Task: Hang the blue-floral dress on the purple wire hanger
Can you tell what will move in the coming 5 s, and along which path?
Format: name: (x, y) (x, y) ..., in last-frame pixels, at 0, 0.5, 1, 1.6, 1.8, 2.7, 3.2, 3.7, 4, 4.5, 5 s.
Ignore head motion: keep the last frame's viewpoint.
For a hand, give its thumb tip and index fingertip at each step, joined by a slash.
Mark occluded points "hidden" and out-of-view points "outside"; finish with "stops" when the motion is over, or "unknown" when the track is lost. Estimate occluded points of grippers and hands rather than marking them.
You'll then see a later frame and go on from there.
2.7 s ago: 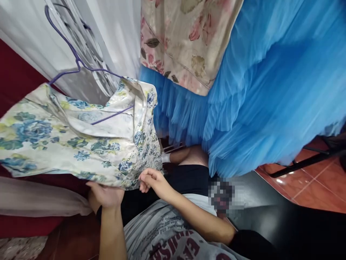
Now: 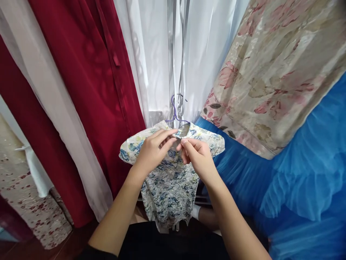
blue-floral white dress: (170, 175) (168, 171) (177, 173) (196, 212) (213, 226) (183, 181) (173, 166) (173, 166) (176, 168) (111, 202) (182, 181)
purple wire hanger: (176, 123) (176, 123) (176, 123) (176, 123) (176, 123) (176, 123) (176, 123) (173, 122) (157, 119) (124, 151) (196, 123)
left hand: (173, 140)/(177, 134) (136, 120)/(138, 123) (142, 166)/(144, 168) (197, 192)/(202, 188) (197, 222)/(193, 216) (154, 166)/(147, 172) (137, 126)/(140, 124) (145, 120)/(145, 125) (150, 122)/(148, 124) (163, 127)/(165, 131) (152, 141)/(169, 146)
right hand: (182, 138)/(178, 150) (174, 156)/(178, 166) (188, 179)/(189, 193) (198, 214)/(186, 198) (216, 222)/(210, 216) (194, 129)/(194, 132) (192, 128)/(194, 132) (213, 137)/(212, 144) (207, 125)/(213, 140) (188, 158)/(184, 149) (231, 147)/(226, 148)

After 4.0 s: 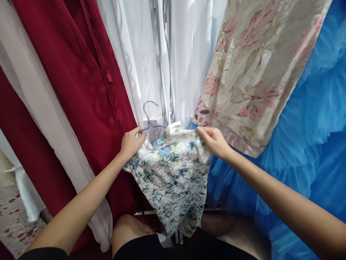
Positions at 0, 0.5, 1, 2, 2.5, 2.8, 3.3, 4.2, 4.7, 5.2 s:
blue-floral white dress: (172, 175) (110, 215) (179, 187) (177, 179) (176, 184) (177, 185) (183, 176) (179, 181) (177, 174) (185, 187)
purple wire hanger: (151, 130) (121, 163) (185, 131) (177, 137) stops
left hand: (145, 133)/(143, 135) (157, 137)/(159, 140) (148, 151)/(164, 154) (181, 205)/(176, 192) (172, 201)/(167, 191) (143, 196)/(141, 196) (184, 204)/(185, 206) (172, 163)/(174, 154) (140, 131)/(141, 134) unknown
right hand: (196, 132)/(203, 145) (182, 164)/(178, 155) (219, 151)/(216, 151) (180, 197)/(186, 215) (184, 199)/(187, 211) (194, 192)/(193, 203) (183, 197)/(184, 207) (184, 146)/(182, 152) (178, 162)/(180, 169) (202, 186)/(201, 191)

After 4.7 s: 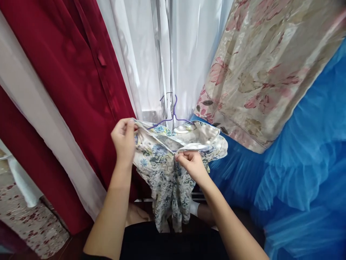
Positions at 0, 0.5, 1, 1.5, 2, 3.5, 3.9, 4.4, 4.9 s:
blue-floral white dress: (173, 168) (182, 180) (193, 212) (197, 223) (174, 194) (173, 178) (178, 176) (182, 177) (177, 175)
purple wire hanger: (174, 124) (174, 124) (174, 124) (174, 124) (174, 124) (179, 130) (175, 129) (175, 126) (174, 125)
right hand: (175, 156)/(177, 163) (200, 180)/(198, 185) (189, 193)/(181, 193) (221, 205)/(219, 219) (196, 155)/(195, 143) (215, 152)/(231, 127) (218, 144)/(221, 150) (202, 122)/(207, 140) unknown

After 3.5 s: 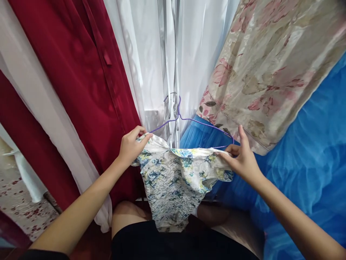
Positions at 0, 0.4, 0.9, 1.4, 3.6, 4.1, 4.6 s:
blue-floral white dress: (176, 177) (181, 175) (184, 177) (179, 174) hidden hidden (169, 178)
purple wire hanger: (183, 130) (179, 129) (178, 126) (176, 125) hidden hidden (166, 127)
left hand: (150, 135)/(146, 135) (144, 133)/(144, 130) (159, 128)/(161, 123) (141, 132)/(143, 132) unknown
right hand: (218, 153)/(234, 128) (221, 145)/(223, 151) (206, 123)/(211, 141) unknown

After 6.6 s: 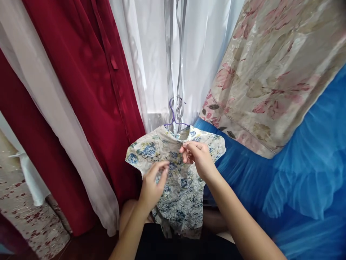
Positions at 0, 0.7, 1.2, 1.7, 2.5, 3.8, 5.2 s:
blue-floral white dress: (177, 179) (171, 171) (182, 188) (196, 219) (202, 176) (179, 179) (176, 173)
purple wire hanger: (175, 126) (175, 126) (175, 126) (175, 126) (175, 126) (173, 128) (196, 121)
left hand: (167, 172)/(171, 167) (125, 132)/(126, 132) (151, 172)/(153, 171) (200, 189)/(202, 184) (181, 189)/(173, 189) (145, 127)/(144, 133) unknown
right hand: (183, 146)/(180, 154) (175, 167)/(179, 175) (193, 189)/(193, 202) (200, 201)/(193, 204) (210, 132)/(210, 132) unknown

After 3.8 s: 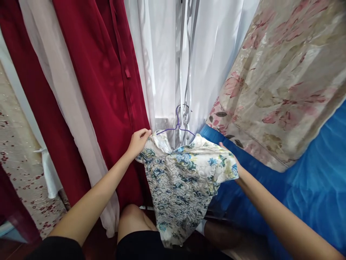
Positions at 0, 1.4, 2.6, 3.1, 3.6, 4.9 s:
blue-floral white dress: (183, 184) (180, 178) (186, 182) (190, 181) (188, 180) (204, 190)
purple wire hanger: (178, 134) (201, 128) (192, 137) stops

